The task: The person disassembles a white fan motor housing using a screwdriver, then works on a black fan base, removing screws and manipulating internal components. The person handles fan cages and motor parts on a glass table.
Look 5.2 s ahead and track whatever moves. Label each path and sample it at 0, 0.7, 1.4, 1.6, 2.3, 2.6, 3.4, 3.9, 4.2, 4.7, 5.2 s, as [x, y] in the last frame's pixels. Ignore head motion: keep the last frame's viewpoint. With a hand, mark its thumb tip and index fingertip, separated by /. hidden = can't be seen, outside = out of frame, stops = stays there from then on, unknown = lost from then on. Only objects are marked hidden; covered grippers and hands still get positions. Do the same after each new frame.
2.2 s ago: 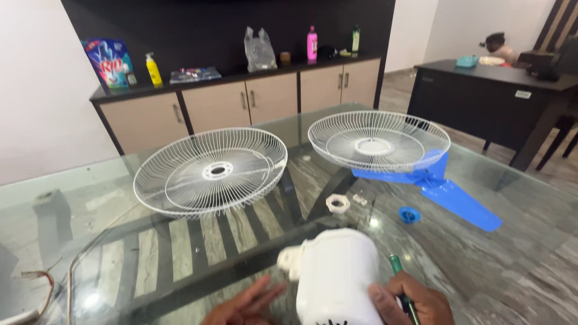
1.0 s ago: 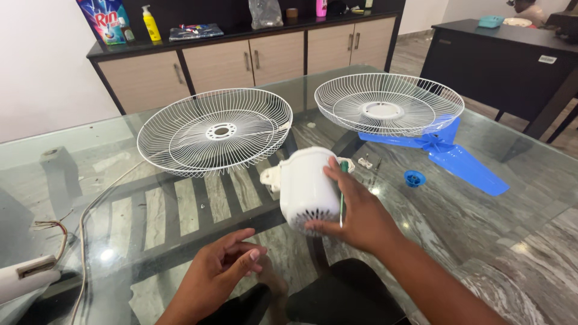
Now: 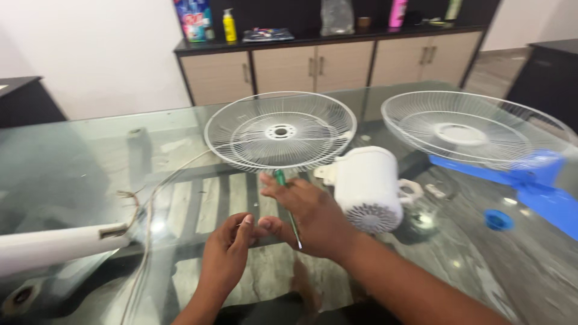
green-handled screwdriver: [288, 206] [298, 193] [283, 203] [280, 205] [284, 215] [284, 222] [295, 216] [305, 211] [313, 205] hidden hidden
white fan base with black underside: [50, 249] [50, 249] [50, 249] [50, 249] [50, 249] [50, 249] [50, 249] [50, 249] [50, 249] [16, 254] [185, 228]
left hand: [248, 220]/[253, 217] [216, 226]/[228, 205] [211, 208]/[222, 203] [209, 208]/[209, 201] [272, 243]/[236, 209] [278, 246]/[241, 214] [245, 275]/[233, 241] outside outside outside [95, 278]/[63, 254]
right hand: [266, 224]/[267, 187] [288, 199]/[291, 193] [286, 199]/[287, 211] [280, 208]/[287, 220] [291, 216]/[279, 211] [291, 227]/[278, 216] [287, 224]/[287, 209] [293, 207]/[298, 210] [307, 192]/[295, 196] [293, 189]/[285, 195] [293, 191]/[286, 195]

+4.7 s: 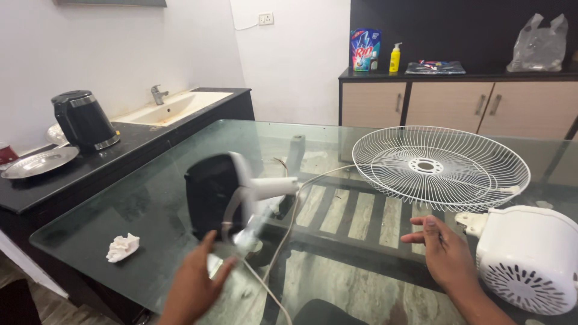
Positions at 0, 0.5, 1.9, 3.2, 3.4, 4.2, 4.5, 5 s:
green-handled screwdriver: hidden hidden [431, 226] [440, 219] [437, 230] [424, 240] [412, 237] [410, 235]
white fan base with black underside: [226, 195] [325, 215] [370, 218] [359, 202] [358, 199] [373, 202] [380, 200] [371, 204]
left hand: [233, 262]/[211, 231] [268, 224]/[253, 203] [363, 177]/[375, 157] [351, 176]/[386, 157] [369, 174]/[401, 157] [379, 178]/[405, 165] [389, 180]/[417, 165] [373, 182]/[401, 165]
right hand: [426, 218]/[414, 222] [425, 219]/[414, 222] [408, 251]/[423, 204] [434, 221]/[446, 200] [418, 228]/[426, 223] [421, 241]/[433, 224] [405, 243]/[413, 224] [408, 241]/[410, 228]

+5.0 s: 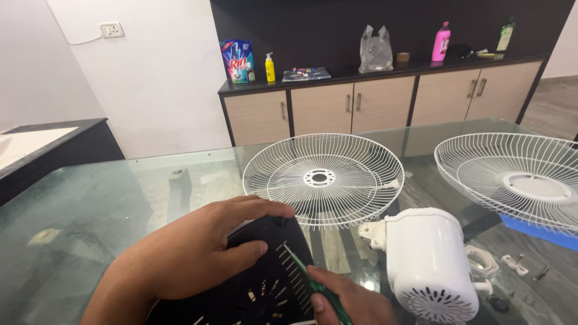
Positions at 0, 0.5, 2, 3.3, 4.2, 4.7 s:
green-handled screwdriver: [316, 283] [309, 288] [333, 289] [320, 281] [326, 280] [316, 284]
white fan base with black underside: [257, 282] [255, 286] [256, 282] [246, 289] stops
left hand: [253, 254]/[285, 214] [261, 258]/[294, 217] [255, 257]/[286, 212] [260, 254]/[282, 205] [263, 251]/[289, 202] [261, 254]/[282, 205]
right hand: [315, 295]/[315, 273] [311, 301]/[312, 275] [330, 285]/[330, 274] [323, 285]/[318, 275] [325, 281]/[330, 273] [311, 287]/[318, 292]

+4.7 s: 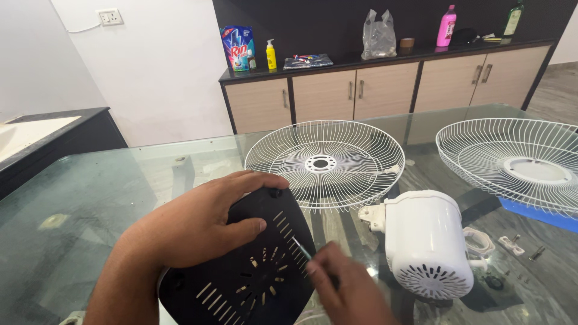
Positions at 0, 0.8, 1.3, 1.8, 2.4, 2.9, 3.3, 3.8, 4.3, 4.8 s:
green-handled screwdriver: [314, 262] [313, 258] [315, 260] [343, 253] [341, 245] [353, 255] [335, 255] [304, 266] [313, 261] [324, 252]
white fan base with black underside: [248, 264] [240, 262] [248, 264] [248, 262] [258, 259] stops
left hand: [260, 230]/[281, 184] [259, 237]/[272, 191] [267, 236]/[285, 189] [245, 235]/[277, 188] [253, 237]/[289, 177] [257, 236]/[293, 177] [252, 239]/[289, 181] [253, 238]/[290, 180] [251, 239]/[289, 177] [248, 239]/[284, 183]
right hand: [310, 264]/[317, 269] [307, 262]/[307, 263] [312, 263]/[317, 267] [324, 255]/[336, 228] [335, 254]/[338, 235] [347, 259]/[351, 243] [329, 261]/[332, 242] [303, 283]/[308, 259] [312, 276]/[312, 248] [329, 265]/[326, 241]

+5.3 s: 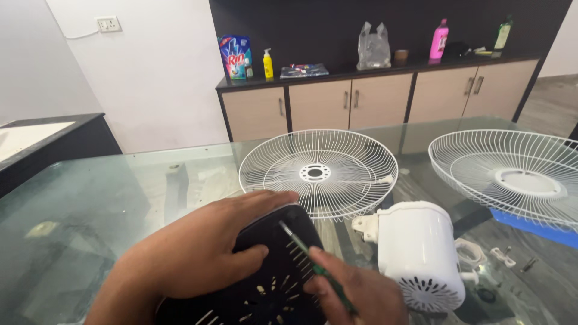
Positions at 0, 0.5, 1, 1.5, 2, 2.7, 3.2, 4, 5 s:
green-handled screwdriver: [320, 268] [327, 269] [319, 272] [299, 289] [300, 263] [307, 267] [317, 270] [314, 270] [290, 281]
white fan base with black underside: [258, 278] [269, 279] [283, 279] [281, 279] [283, 277] [277, 280] stops
left hand: [254, 258]/[292, 195] [259, 263]/[292, 204] [273, 276]/[314, 209] [263, 277]/[304, 213] [268, 217]/[309, 215] [265, 228]/[305, 215] [266, 225]/[301, 215] [263, 231]/[302, 215] [267, 223]/[305, 216]
right hand: [323, 290]/[323, 261] [332, 287]/[330, 259] [328, 286]/[330, 258] [315, 305]/[312, 286] [316, 299]/[309, 258] [326, 287]/[322, 275] [331, 298]/[329, 281] [325, 291]/[324, 279] [313, 305]/[308, 290]

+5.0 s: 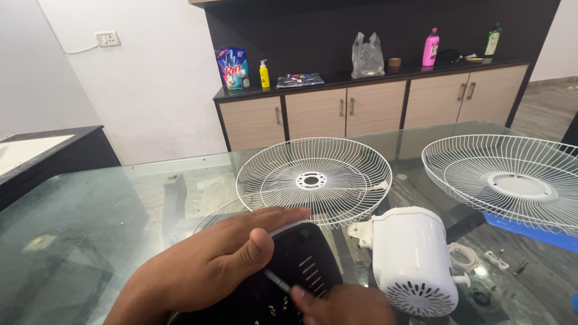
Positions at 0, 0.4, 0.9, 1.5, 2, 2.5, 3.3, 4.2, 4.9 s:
green-handled screwdriver: [285, 286] [325, 266] [345, 283] [360, 284] [368, 270] [358, 265] [342, 258] [317, 223] [318, 224]
white fan base with black underside: [271, 284] [273, 285] [280, 287] [280, 286] [291, 272] [293, 276] [289, 267] [262, 254] [263, 260]
left hand: [260, 230]/[299, 221] [277, 236]/[304, 217] [300, 270]/[311, 219] [297, 276]/[316, 217] [282, 288]/[315, 214] [283, 287]/[313, 217] [279, 281]/[305, 212] [253, 254]/[281, 197] [261, 251]/[285, 198]
right hand: [309, 309]/[303, 295] [337, 289]/[340, 267] [346, 294]/[350, 280] [347, 276]/[354, 270] [340, 254]/[339, 261] [333, 268]/[336, 255] [323, 256]/[333, 254] [308, 230]/[311, 224] [312, 231]/[314, 228]

